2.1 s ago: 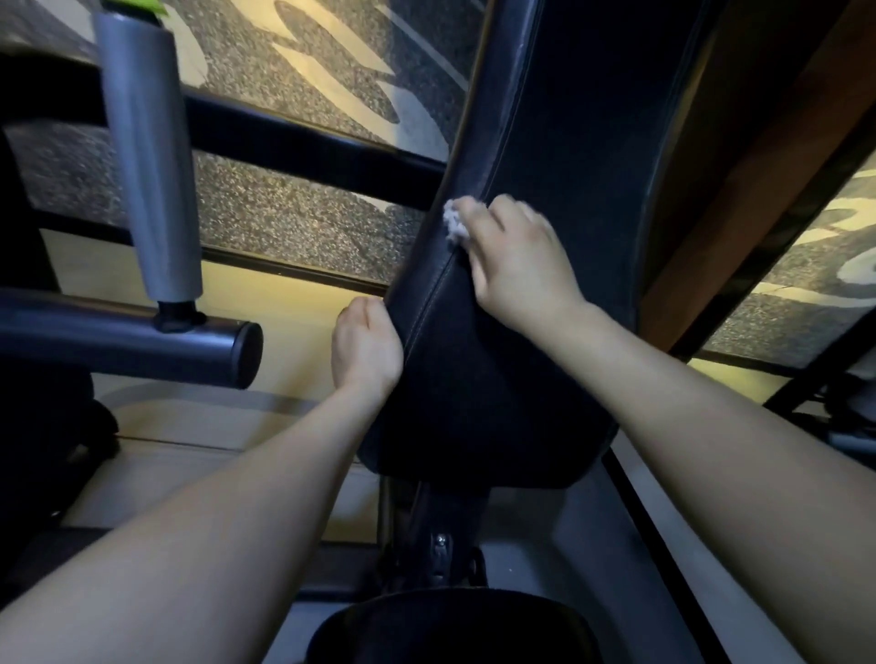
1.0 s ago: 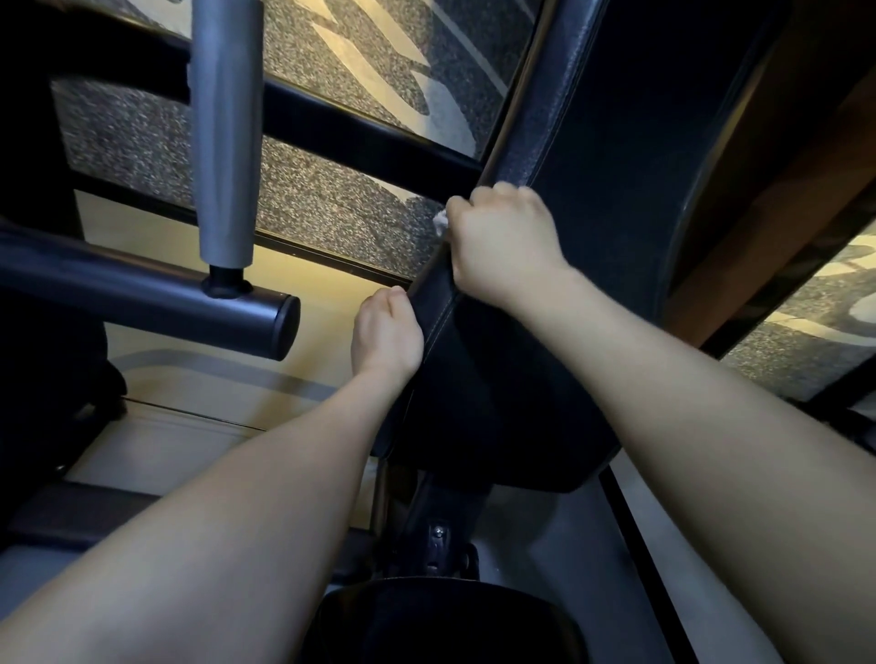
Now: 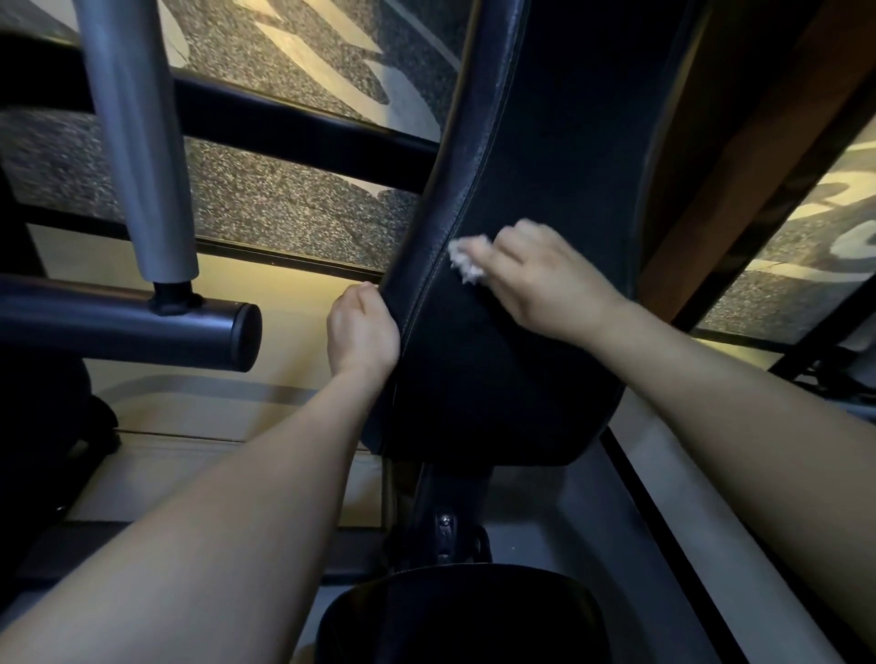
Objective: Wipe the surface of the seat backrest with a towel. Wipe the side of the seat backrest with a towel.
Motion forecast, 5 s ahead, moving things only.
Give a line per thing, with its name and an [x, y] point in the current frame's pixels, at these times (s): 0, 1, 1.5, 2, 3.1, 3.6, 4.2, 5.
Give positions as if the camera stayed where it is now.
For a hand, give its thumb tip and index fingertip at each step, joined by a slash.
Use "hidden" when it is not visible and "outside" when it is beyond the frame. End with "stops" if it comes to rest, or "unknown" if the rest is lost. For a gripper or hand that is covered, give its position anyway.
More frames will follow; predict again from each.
small light grey towel: [464, 261] [439, 307] [419, 277] [401, 246] [421, 163] [401, 172] [363, 256] [411, 322]
left hand: [355, 287]/[375, 298] [358, 293]/[380, 310] [356, 337]/[370, 328] [353, 342]/[368, 344] [362, 348]/[364, 335] [369, 365]/[357, 339] [328, 383]/[336, 359] [392, 332]/[383, 320]
right hand: [484, 261]/[466, 234] [458, 313]/[440, 283] [437, 286]/[432, 254] [415, 246]/[429, 236] [426, 156]/[445, 149] [411, 174]/[421, 164] [384, 255]/[392, 241] [445, 286]/[448, 312]

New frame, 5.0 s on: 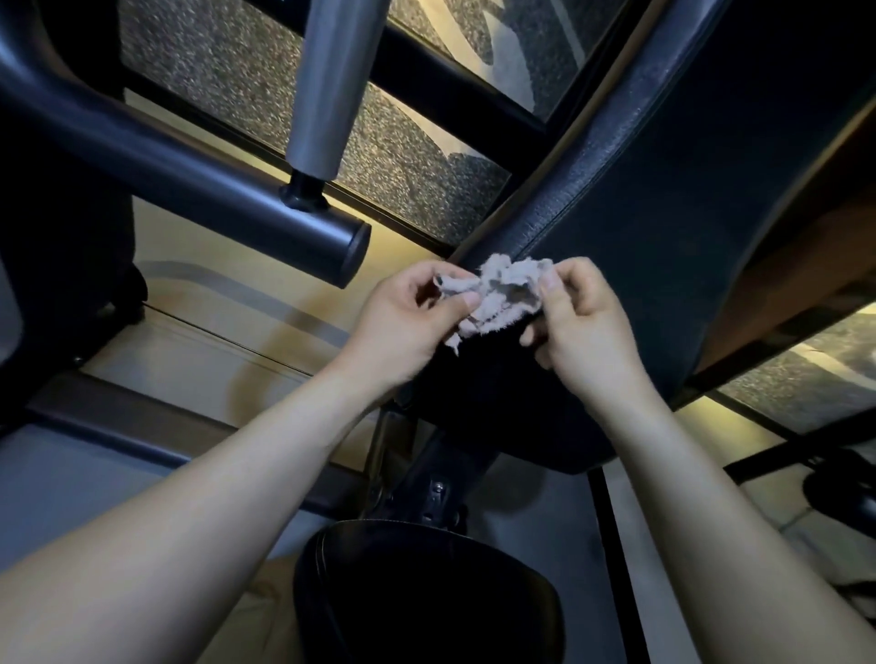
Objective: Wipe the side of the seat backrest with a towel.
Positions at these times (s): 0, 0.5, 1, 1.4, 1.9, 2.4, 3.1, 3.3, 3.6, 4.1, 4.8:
small light grey towel: [498, 293] [464, 267] [481, 284] [499, 258] [476, 274] [461, 212] [477, 236] [534, 186] [444, 265] [487, 241] [501, 228]
left hand: [476, 296]/[469, 283] [457, 265]/[449, 220] [490, 299]/[473, 236] [495, 273]/[502, 224] [473, 287]/[478, 246] [455, 229]/[440, 156] [465, 250]/[485, 221] [518, 195]/[540, 164] [431, 267]/[455, 243] [454, 297]/[495, 244] [460, 277]/[507, 231]
right hand: [544, 269]/[538, 295] [520, 275]/[530, 266] [522, 315]/[523, 316] [566, 273]/[581, 221] [547, 272]/[574, 214] [546, 273]/[573, 215] [545, 270]/[574, 211] [545, 271]/[573, 210] [541, 273]/[573, 211] [542, 274]/[573, 212] [514, 294]/[559, 230]

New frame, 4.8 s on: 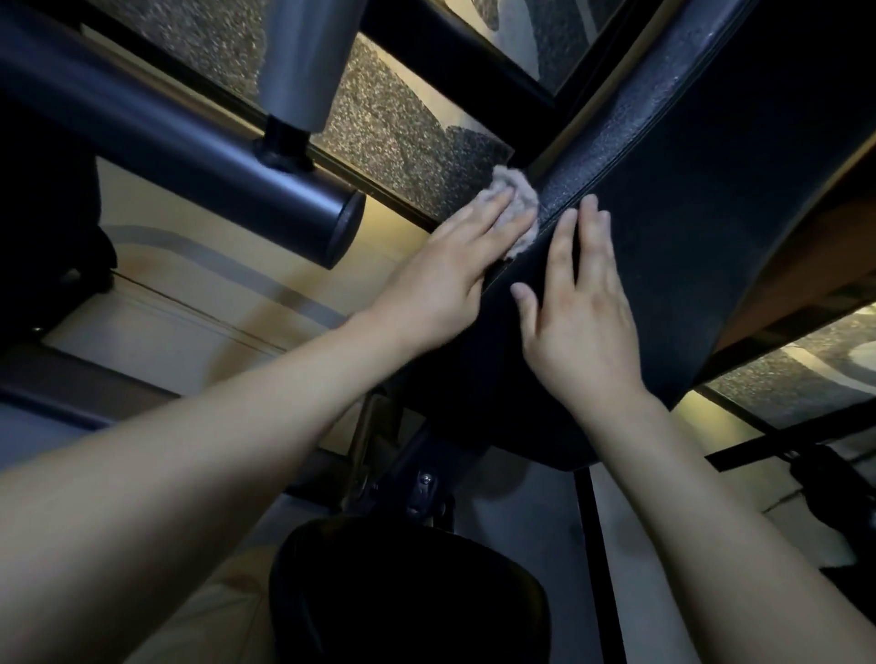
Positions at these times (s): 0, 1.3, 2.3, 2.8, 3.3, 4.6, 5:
small light grey towel: [513, 208] [459, 259] [422, 311] [433, 274] [432, 304] [413, 397] [434, 327]
left hand: [464, 262]/[519, 212] [435, 315]/[470, 265] [428, 272]/[437, 264] [452, 309]/[439, 252] [434, 352]/[443, 308] [397, 354]/[392, 322] [431, 267]/[435, 249]
right hand: [523, 284]/[578, 214] [515, 286]/[578, 213] [500, 292]/[564, 227] [497, 290]/[562, 229] [493, 303]/[549, 244] [485, 310]/[549, 247] [483, 311]/[549, 246]

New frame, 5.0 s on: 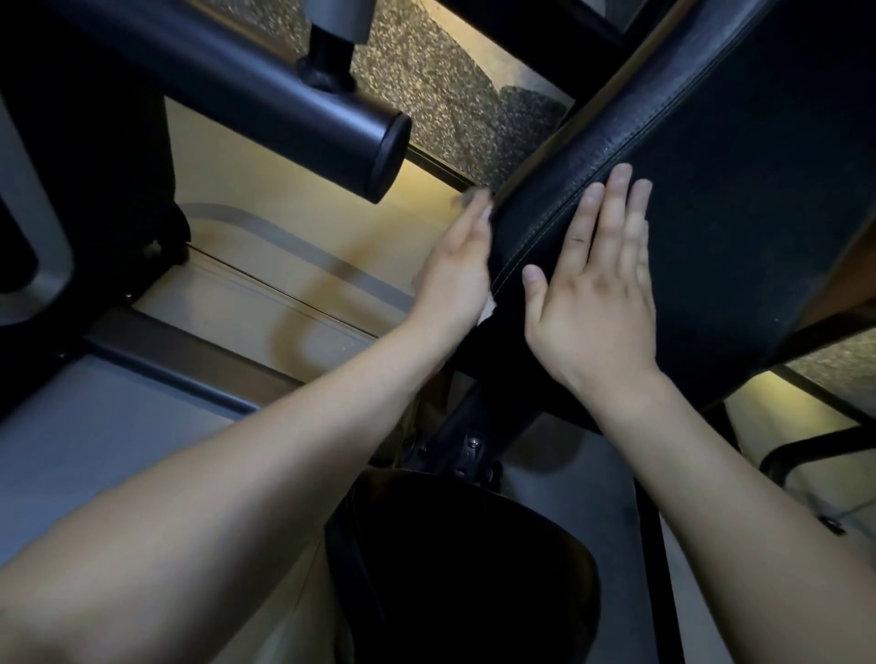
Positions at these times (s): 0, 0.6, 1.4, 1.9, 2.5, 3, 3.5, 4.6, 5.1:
small light grey towel: [483, 281] [495, 248] [479, 403] [584, 274] [528, 266] [631, 171] [738, 183] [596, 265] [697, 243]
left hand: [481, 216]/[485, 200] [503, 260]/[513, 202] [500, 340]/[494, 340] [492, 268]/[500, 199] [479, 261]/[513, 217] [521, 230]/[544, 176] [545, 230]/[580, 151] [549, 245]/[582, 152] [560, 246]/[584, 153]
right hand: [536, 261]/[612, 185] [541, 261]/[614, 189] [483, 387]/[515, 331] [633, 265]/[647, 218] [525, 252]/[534, 234] [622, 203]/[672, 118] [754, 205]/[788, 142] [616, 282]/[627, 239] [707, 272]/[728, 228]

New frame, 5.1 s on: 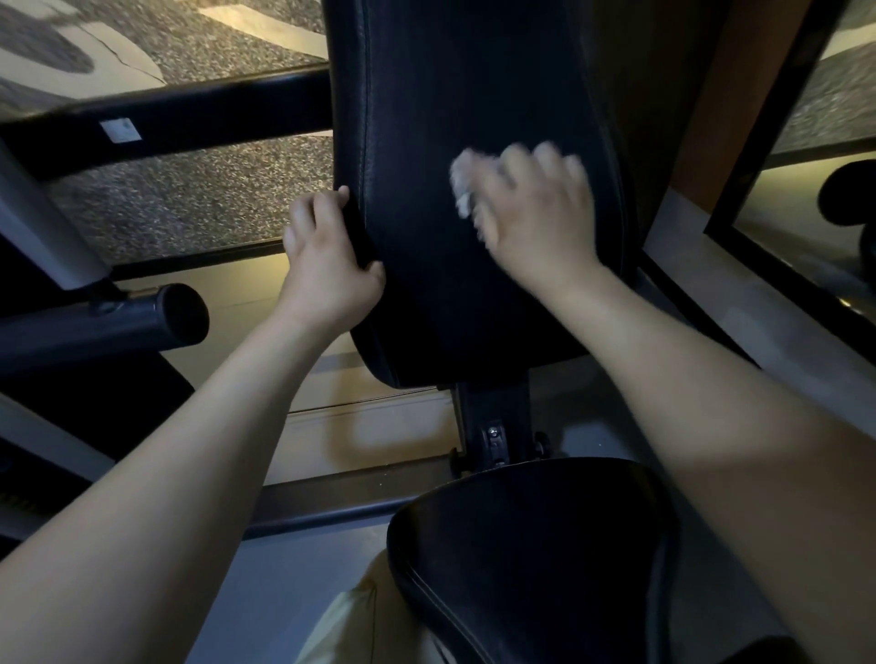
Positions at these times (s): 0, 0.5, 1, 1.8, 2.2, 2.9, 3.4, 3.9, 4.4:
small light grey towel: [467, 182] [387, 177] [471, 220] [566, 166] [555, 138] [570, 125] [593, 160] [595, 204] [585, 228]
left hand: [376, 260]/[340, 191] [382, 253]/[337, 157] [423, 247]/[394, 166] stops
right hand: [491, 195]/[479, 155] [414, 195]/[400, 143] [491, 237]/[491, 189] [594, 177]/[593, 129] [582, 147]/[583, 100] [587, 132]/[587, 112] [609, 157]/[610, 135] [612, 200]/[613, 181] [599, 222]/[601, 209]

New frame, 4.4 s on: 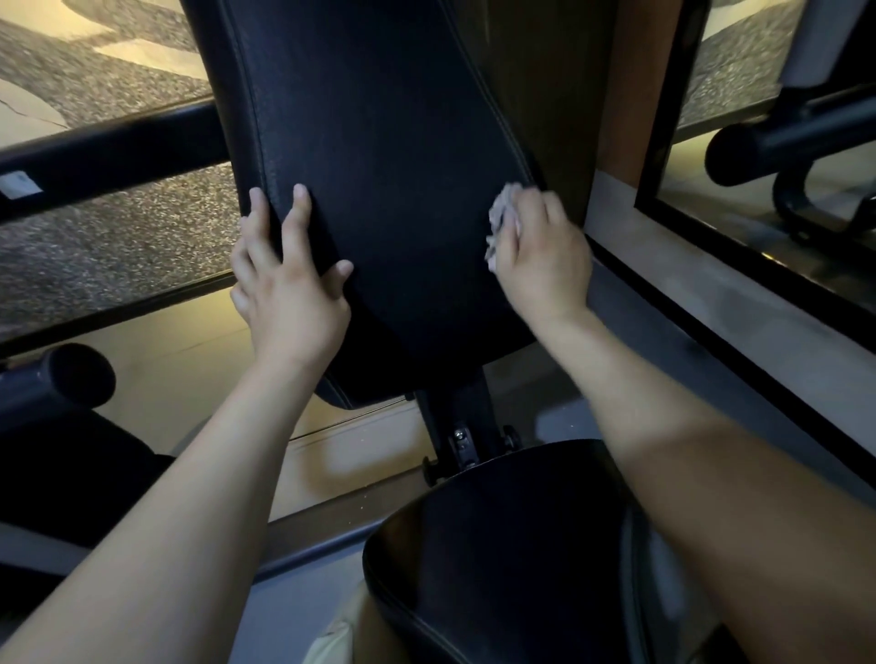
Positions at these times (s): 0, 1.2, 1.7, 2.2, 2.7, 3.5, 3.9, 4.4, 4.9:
small light grey towel: [502, 220] [502, 238] [473, 250] [415, 265] [484, 216] [402, 212] [387, 190] [333, 230] [326, 249]
left hand: [341, 265]/[297, 191] [330, 316]/[267, 255] [333, 307]/[245, 270] [325, 303]/[274, 280] [318, 303]/[271, 287] [318, 303]/[268, 286] [317, 304]/[268, 288] [314, 307]/[265, 288] [314, 310]/[263, 288]
right hand: [513, 213]/[515, 201] [521, 238]/[519, 219] [486, 254]/[491, 226] [426, 272]/[424, 244] [496, 218]/[501, 189] [416, 223]/[415, 187] [400, 207]/[401, 165] [353, 257]/[344, 212] [348, 261]/[323, 224]

